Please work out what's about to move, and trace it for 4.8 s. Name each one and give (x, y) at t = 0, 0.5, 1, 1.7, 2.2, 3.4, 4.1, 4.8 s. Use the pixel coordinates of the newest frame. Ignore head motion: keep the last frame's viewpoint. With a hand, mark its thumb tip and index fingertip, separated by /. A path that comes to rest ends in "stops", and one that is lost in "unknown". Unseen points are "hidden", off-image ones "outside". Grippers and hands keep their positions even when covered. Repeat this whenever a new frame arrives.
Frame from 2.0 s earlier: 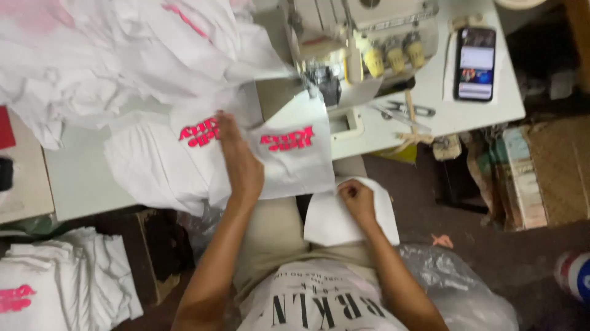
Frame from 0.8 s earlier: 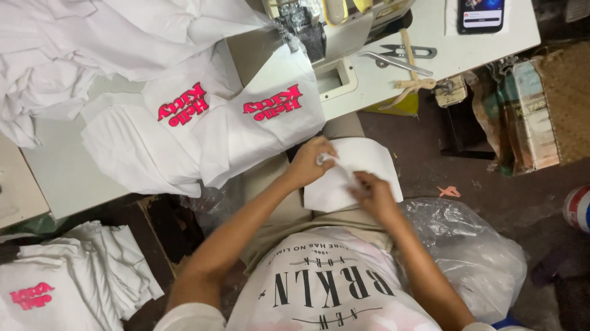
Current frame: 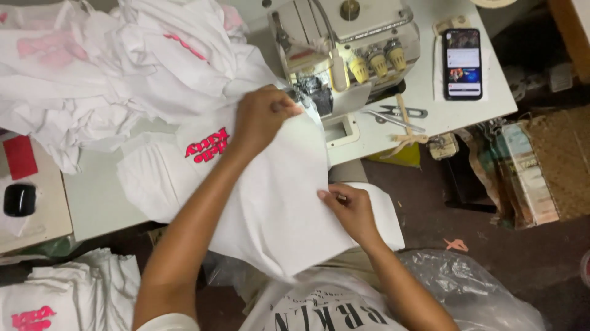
white Hello Kitty fabric panel: (286, 165) (295, 167) (228, 253) (287, 203) (270, 161) (278, 136) (246, 102) (248, 90)
plain white fabric panel: (281, 198) (277, 180) (237, 238) (286, 194) (274, 199) (284, 158) (245, 134) (250, 104)
left hand: (301, 113)/(292, 110) (305, 122)/(300, 121) (123, 242)/(131, 244) (199, 195)/(198, 194) (275, 86)/(281, 87) (276, 137)/(252, 122) (289, 94)/(277, 68) (226, 95)/(188, 96)
right hand: (319, 195)/(321, 190) (318, 173)/(318, 171) (345, 256)/(343, 243) (364, 214)/(369, 206) (340, 187)/(345, 179) (314, 134)/(316, 133) (316, 140)/(318, 145) (351, 149)/(353, 159)

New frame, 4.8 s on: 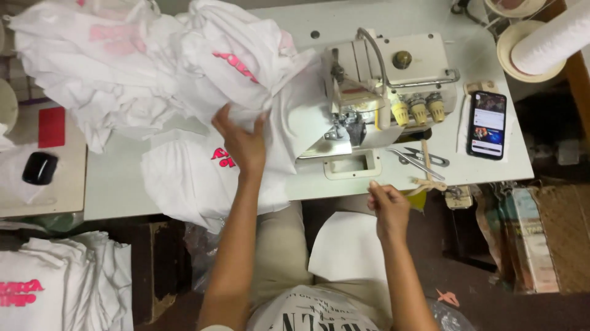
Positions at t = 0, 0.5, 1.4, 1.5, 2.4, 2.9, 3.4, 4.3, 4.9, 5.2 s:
white Hello Kitty fabric panel: (286, 110) (240, 71) (244, 93) stops
plain white fabric panel: (286, 124) (241, 80) (244, 101) stops
white Hello Kitty fabric panel: (203, 175) (203, 175) (203, 175) (181, 178) (183, 192) (185, 220) (291, 187) (302, 181) stops
left hand: (265, 111)/(230, 106) (182, 35)/(185, 18) (228, 153)/(231, 151) (241, 138)/(238, 139) (217, 150)/(218, 151) (244, 146)/(244, 148) (334, 147)/(331, 125) (323, 269)/(315, 268) (364, 226)/(362, 221) (307, 215)/(310, 213)
right hand: (372, 184)/(373, 194) (362, 200)/(363, 213) (303, 214)/(306, 221) (302, 217)/(304, 225) (236, 200)/(239, 171) (255, 228)/(261, 219) (345, 208)/(345, 209) (350, 264)/(350, 260) (386, 255)/(387, 248) (389, 271)/(384, 260)

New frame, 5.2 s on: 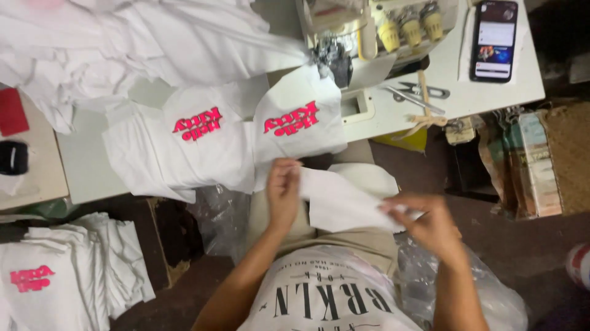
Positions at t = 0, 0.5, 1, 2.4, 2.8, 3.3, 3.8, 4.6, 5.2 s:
white Hello Kitty fabric panel: (286, 131) (288, 138) (291, 145) (270, 132) (293, 121) (267, 89) (253, 77) (240, 41) (198, 8)
plain white fabric panel: (343, 200) (287, 167) (288, 165) (268, 140) (286, 135) (272, 120) (249, 103) (250, 62) (203, 25)
left hand: (293, 168)/(297, 165) (312, 76)/(305, 73) (286, 100)/(287, 101) (322, 99)/(320, 80) (302, 74)/(302, 63) (221, 100)/(201, 68) (298, 63)/(287, 33) (197, 66)/(182, 42) (142, 6)/outside
right hand: (386, 214)/(380, 204) (337, 154)/(340, 153) (329, 162)/(328, 159) (336, 122)/(336, 121) (334, 135)/(336, 133) (331, 125)/(331, 126) (329, 117)/(329, 120) (353, 121)/(358, 142) (314, 151)/(321, 167)

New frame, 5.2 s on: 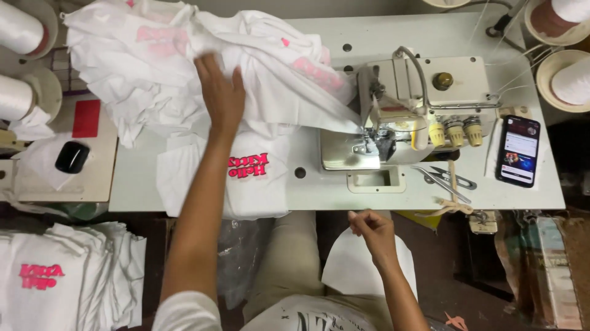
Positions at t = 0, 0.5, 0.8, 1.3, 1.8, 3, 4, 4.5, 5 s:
white Hello Kitty fabric panel: (235, 177) (223, 185) (206, 199) (296, 187) (292, 190) (293, 181) (293, 181) (307, 186) (126, 102)
plain white fabric panel: (364, 264) (364, 264) (364, 264) (364, 264) (364, 264) (381, 266) (325, 235) (314, 200) (59, 127)
left hand: (236, 68)/(216, 53) (239, 165)/(239, 158) (184, 130)/(179, 136) (358, 173)/(368, 168) (350, 180)/(335, 151) (338, 275)/(337, 273) (367, 143)/(359, 137) (326, 150)/(322, 145) outside
right hand: (351, 214)/(355, 230) (269, 194)/(282, 166) (237, 218)/(236, 211) (348, 231)/(362, 247) (365, 227)/(366, 227) (346, 302)/(344, 287) (363, 233)/(366, 227) (350, 217)/(351, 214) (231, 246)/(240, 219)

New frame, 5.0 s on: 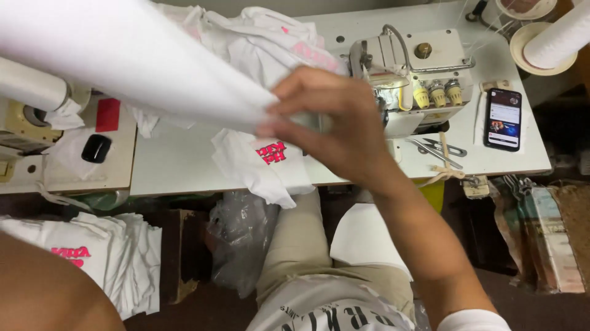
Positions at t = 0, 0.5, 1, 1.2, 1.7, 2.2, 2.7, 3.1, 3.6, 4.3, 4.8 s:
white Hello Kitty fabric panel: (157, 78) (336, 194) (357, 183) (357, 182) (324, 167) (305, 175) (316, 168) (322, 155) (303, 134) (293, 107) (294, 106)
plain white fabric panel: (138, 51) (369, 197) (367, 171) (367, 178) (319, 186) (302, 176) (314, 170) (326, 163) (296, 146) (290, 117) (297, 117)
left hand: (48, 27)/(35, 19) (278, 143)/(281, 136) (310, 158)/(308, 153) (305, 163)/(309, 157) (339, 106)/(349, 104) (374, 145)/(378, 139) (374, 134)/(372, 119) (339, 102)/(338, 90) (356, 142)/(349, 115) (336, 75)/(331, 55) (275, 106)/(268, 96)
right hand: (258, 135)/(263, 118) (439, 213)/(439, 200) (443, 204)/(442, 196) (437, 215)/(440, 209) (389, 190)/(394, 186) (370, 167)/(369, 168) (385, 154)/(384, 154) (361, 156)/(362, 157) (362, 175)/(362, 177) (366, 135)/(365, 148) (383, 162)/(388, 181)

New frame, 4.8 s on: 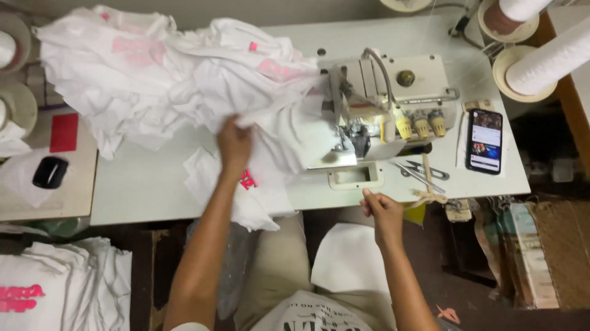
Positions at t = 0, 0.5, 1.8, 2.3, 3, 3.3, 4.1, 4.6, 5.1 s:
white Hello Kitty fabric panel: (272, 124) (266, 84) (261, 91) stops
plain white fabric panel: (275, 138) (261, 95) (259, 103) stops
white Hello Kitty fabric panel: (244, 188) (244, 188) (236, 187) (243, 190) (282, 205) (279, 185) (276, 187) (278, 185) (273, 183)
left hand: (250, 127)/(243, 117) (229, 30)/(194, 15) (198, 147)/(183, 141) (220, 189)/(212, 194) (344, 144)/(342, 145) (339, 169)/(340, 155) (334, 169)/(328, 147) (346, 180)/(344, 172) (320, 149)/(329, 154)
right hand: (365, 191)/(370, 212) (369, 207)/(370, 226) (261, 197)/(255, 191) (262, 212)/(262, 193) (325, 211)/(320, 205) (339, 213)/(335, 211) (351, 208)/(355, 205) (347, 176)/(355, 173) (350, 174)/(350, 172)

